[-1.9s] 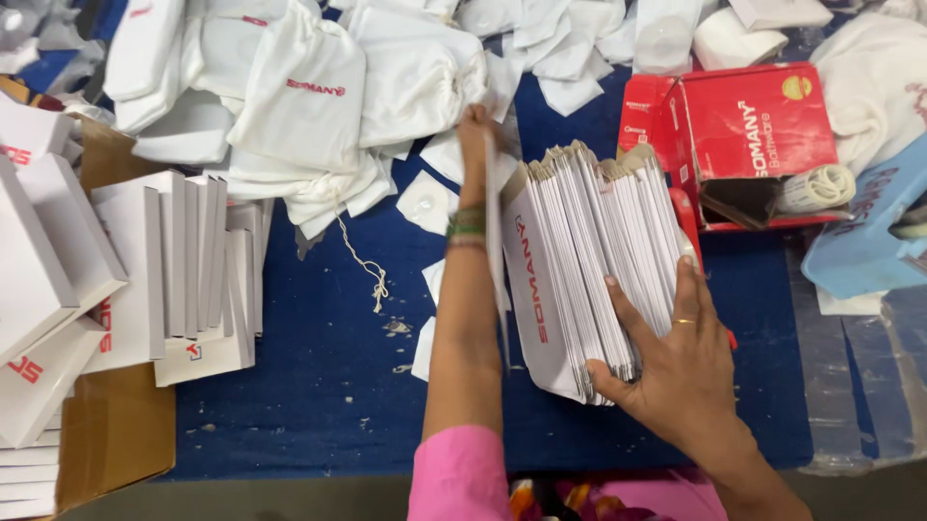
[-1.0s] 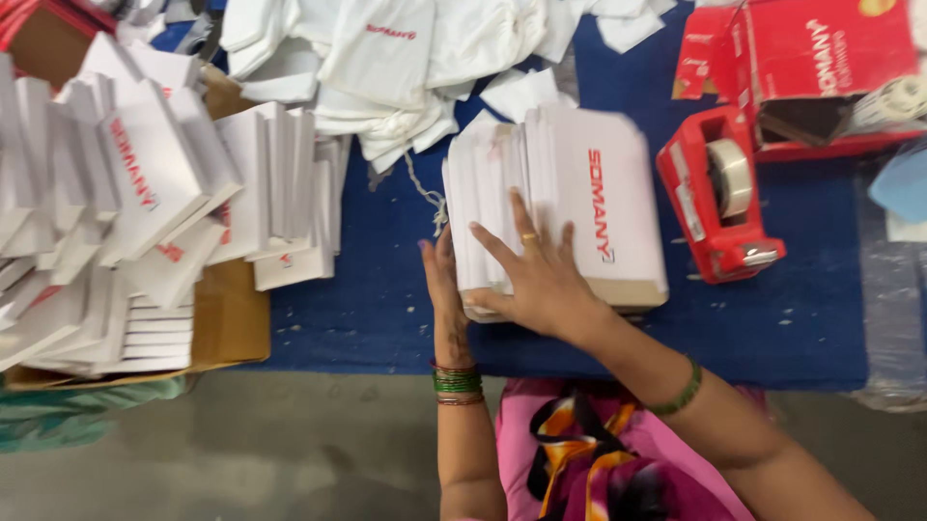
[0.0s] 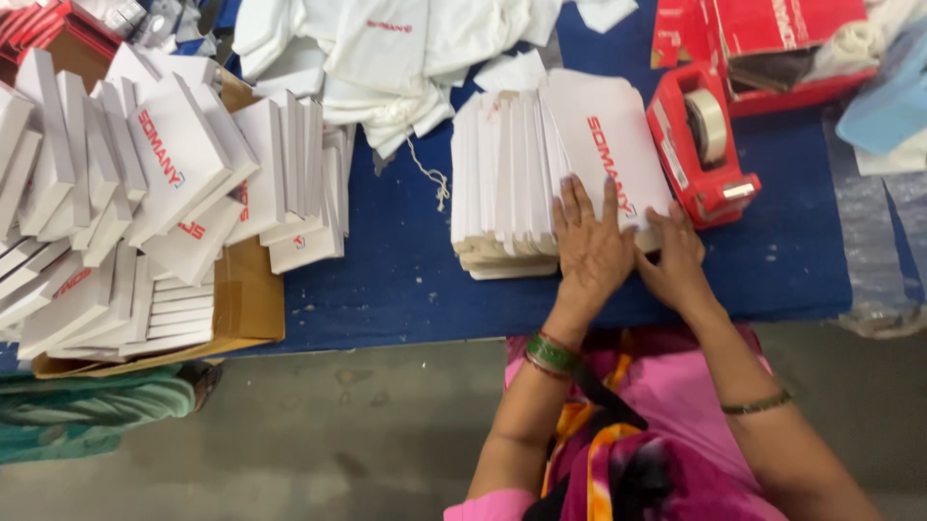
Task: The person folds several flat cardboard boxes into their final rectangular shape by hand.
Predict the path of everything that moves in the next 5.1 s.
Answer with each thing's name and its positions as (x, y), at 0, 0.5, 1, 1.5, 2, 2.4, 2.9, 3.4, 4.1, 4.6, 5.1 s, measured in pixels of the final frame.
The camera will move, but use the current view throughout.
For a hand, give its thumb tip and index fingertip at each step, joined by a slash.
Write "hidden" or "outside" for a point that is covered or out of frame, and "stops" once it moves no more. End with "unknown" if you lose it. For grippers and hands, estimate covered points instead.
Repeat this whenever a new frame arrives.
white SOMANY cardboard box: (605, 156) (618, 185) (578, 311) (670, 418) (692, 430) (689, 422) (700, 423) (664, 334) (629, 314) (622, 316) (621, 310)
left hand: (633, 225)/(605, 173) (601, 231)/(564, 176) (596, 354)/(584, 324) (636, 418)/(657, 366) (621, 475)/(692, 457) (622, 456)/(704, 445) (633, 456)/(729, 414) (633, 363)/(629, 278) (623, 349)/(611, 314) (598, 335)/(597, 317) (584, 322)/(581, 302)
right hand: (629, 250)/(652, 210) (680, 264)/(673, 232) (626, 469)/(608, 380) (668, 410)/(685, 369) (768, 488)/(751, 434) (723, 456)/(725, 428) (729, 475)/(772, 441) (718, 316)/(675, 265) (631, 334)/(649, 263) (647, 319)/(639, 296) (655, 332)/(653, 302)

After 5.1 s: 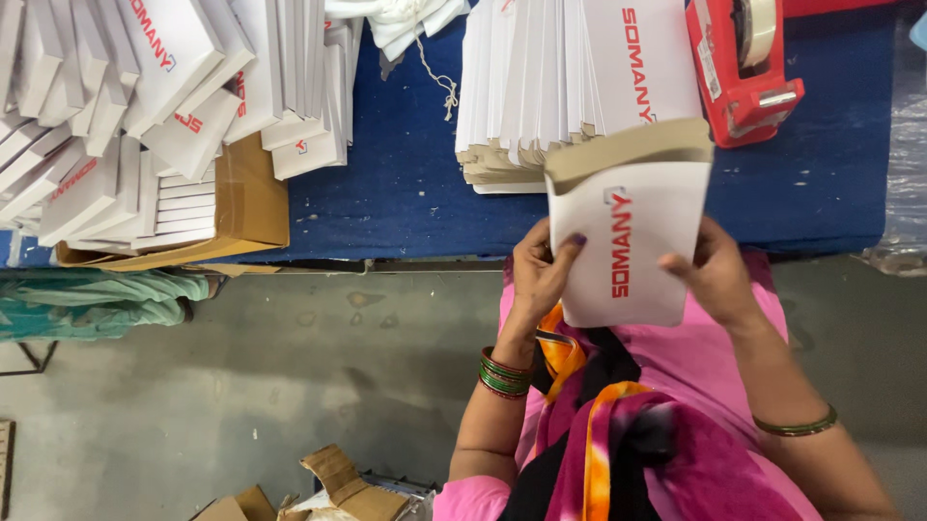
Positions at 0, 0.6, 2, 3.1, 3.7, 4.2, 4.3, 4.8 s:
white SOMANY cardboard box: (627, 232) (660, 241) (680, 215) (646, 273) (633, 287) (637, 290) (638, 292) (640, 298)
left hand: (586, 242)/(585, 222) (597, 250)/(589, 208) (590, 272)/(587, 225) (585, 274)/(576, 234) (580, 283)/(575, 264) (587, 287)/(592, 274) (591, 290)/(596, 277) (582, 271)/(591, 261)
right hand: (660, 254)/(664, 224) (662, 227)/(673, 201) (685, 208)/(714, 167) (691, 258)/(750, 229) (708, 253)/(693, 248) (708, 245)/(719, 230) (708, 247)/(722, 232) (722, 263)/(717, 256)

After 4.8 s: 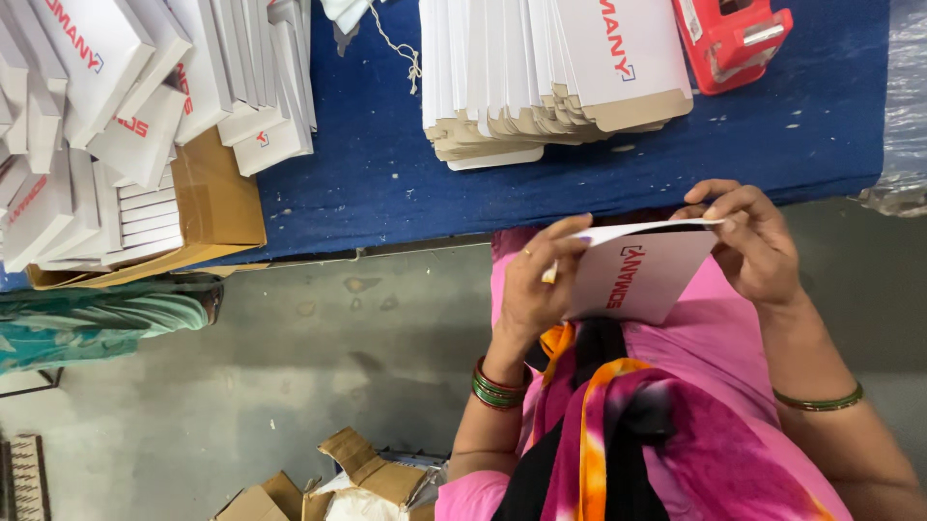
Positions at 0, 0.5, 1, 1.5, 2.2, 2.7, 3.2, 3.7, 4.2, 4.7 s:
white SOMANY cardboard box: (634, 271) (648, 269) (660, 282) (670, 281) (645, 281) (591, 261) (576, 257) (583, 254) (599, 222) (595, 226)
piece of clear tape: hidden hidden hidden hidden hidden hidden (801, 2) (741, 113) (655, 273) (823, 174)
left hand: (571, 250)/(579, 238) (603, 259)/(606, 227) (612, 262)/(626, 246) (623, 286)/(634, 252) (598, 282)/(590, 273) (531, 272)/(518, 273) (521, 269)/(502, 267) (535, 262)/(516, 260) (558, 253)/(542, 255) (553, 258)/(540, 259)
right hand: (719, 223)/(713, 217) (713, 236)/(718, 213) (719, 265)/(717, 255) (735, 286)/(721, 269) (725, 263)/(743, 242) outside/(808, 9) (820, 1)/(819, 25) (771, 105)/(761, 114) (677, 267)/(677, 274) (818, 195)/(841, 200)

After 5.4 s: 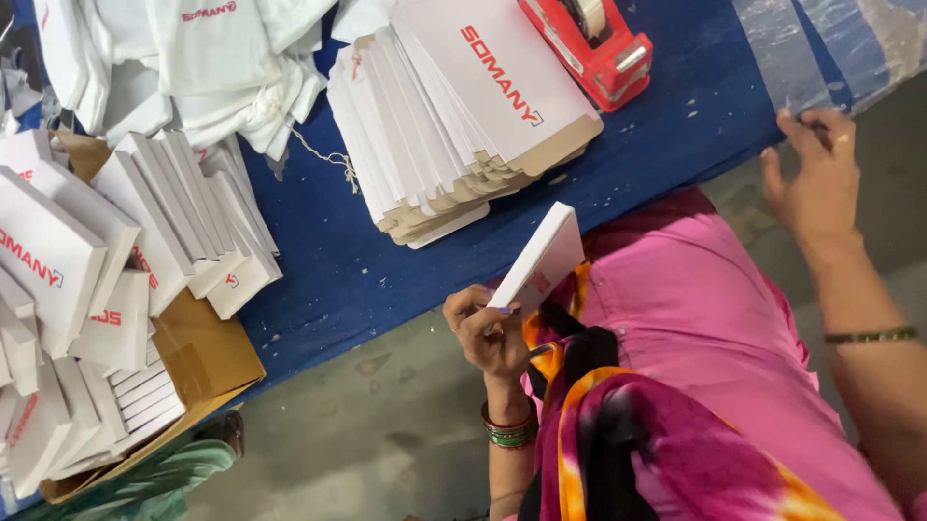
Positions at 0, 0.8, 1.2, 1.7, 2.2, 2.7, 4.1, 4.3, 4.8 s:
white SOMANY cardboard box: (542, 263) (539, 269) (533, 283) (516, 289) (520, 283) (544, 291) (552, 258) (560, 272) (562, 280)
left hand: (517, 298)/(503, 309) (507, 303)/(497, 314) (501, 313)/(493, 324) (486, 323)/(474, 334) (488, 318)/(477, 327) (517, 327)/(505, 338) (546, 297)/(534, 312) (566, 298)/(556, 317) (589, 317)/(586, 330)
right hand: (770, 157)/(782, 126) (783, 196)/(810, 186) (816, 87)/(835, 74) (838, 62)/(848, 53) (863, 64)/(863, 58) (627, 9)/(640, 22) (609, 291)/(599, 279) (594, 297)/(582, 284) (605, 280)/(594, 251)

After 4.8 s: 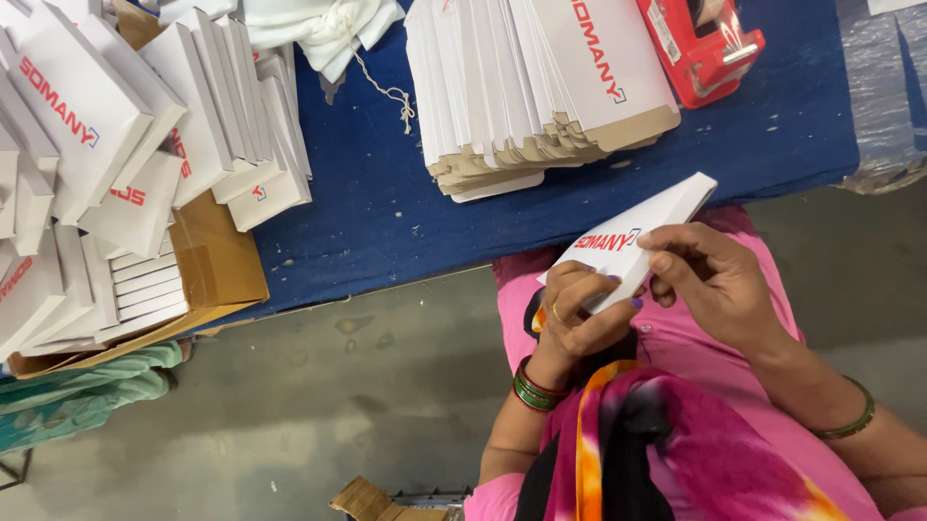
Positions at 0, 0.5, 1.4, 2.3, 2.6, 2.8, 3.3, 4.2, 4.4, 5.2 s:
white SOMANY cardboard box: (626, 243) (608, 249) (573, 256) (408, 26) outside outside stops
white SOMANY cardboard box: (601, 61) (601, 61) (601, 61) (601, 61) (601, 61) (583, 45) outside (689, 57) (611, 229) (717, 300)
left hand: (629, 294)/(629, 304) (609, 288)/(581, 295) (524, 270)/(519, 222) (508, 296)/(494, 262) (516, 304)/(499, 268) (541, 295)/(528, 258) (599, 280)/(599, 243) (610, 279)/(596, 228) (581, 257)/(575, 217) (662, 331)/(690, 263)
right hand: (655, 260)/(651, 227) (624, 252)/(668, 159) (618, 282)/(617, 254) outside (529, 76)/outside (583, 176)/(580, 105) (702, 84)/(727, 72) (757, 119)/(771, 120) (676, 226)/(691, 195) (726, 342)/(726, 290)

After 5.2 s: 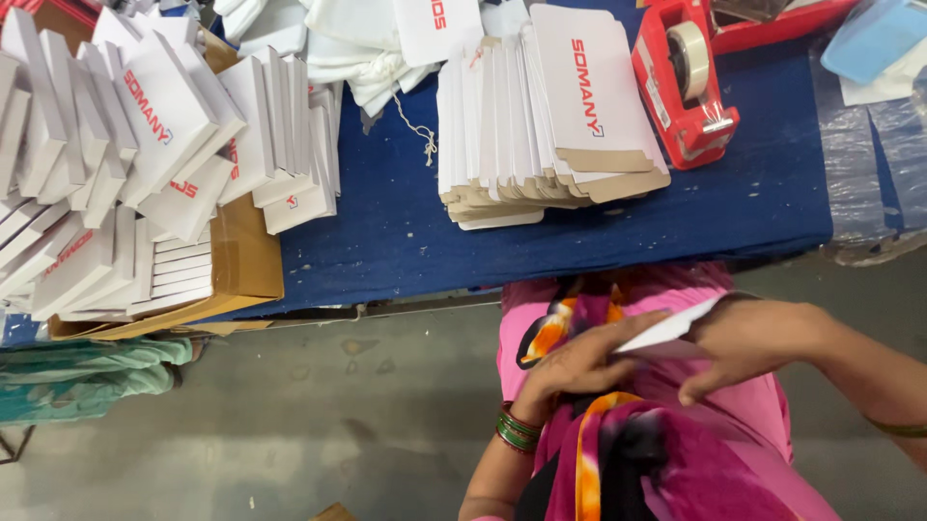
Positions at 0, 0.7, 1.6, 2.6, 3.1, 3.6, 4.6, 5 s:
white SOMANY cardboard box: (674, 336) (655, 325) (609, 275) (607, 263) (569, 205) (588, 234) (620, 257) (628, 260)
left hand: (631, 372)/(660, 311) (600, 352)/(667, 269) (609, 301)/(577, 242) (593, 294)/(586, 271) (529, 237)/(511, 214) (559, 293)/(523, 259) (592, 293)/(582, 268) (598, 298)/(583, 271)
right hand: (689, 391)/(695, 345) (687, 336)/(686, 308) (654, 282)/(632, 217) (627, 290)/(645, 216) (642, 253)/(649, 159) (656, 252)/(623, 232) (665, 289)/(651, 250) (648, 283)/(703, 222)

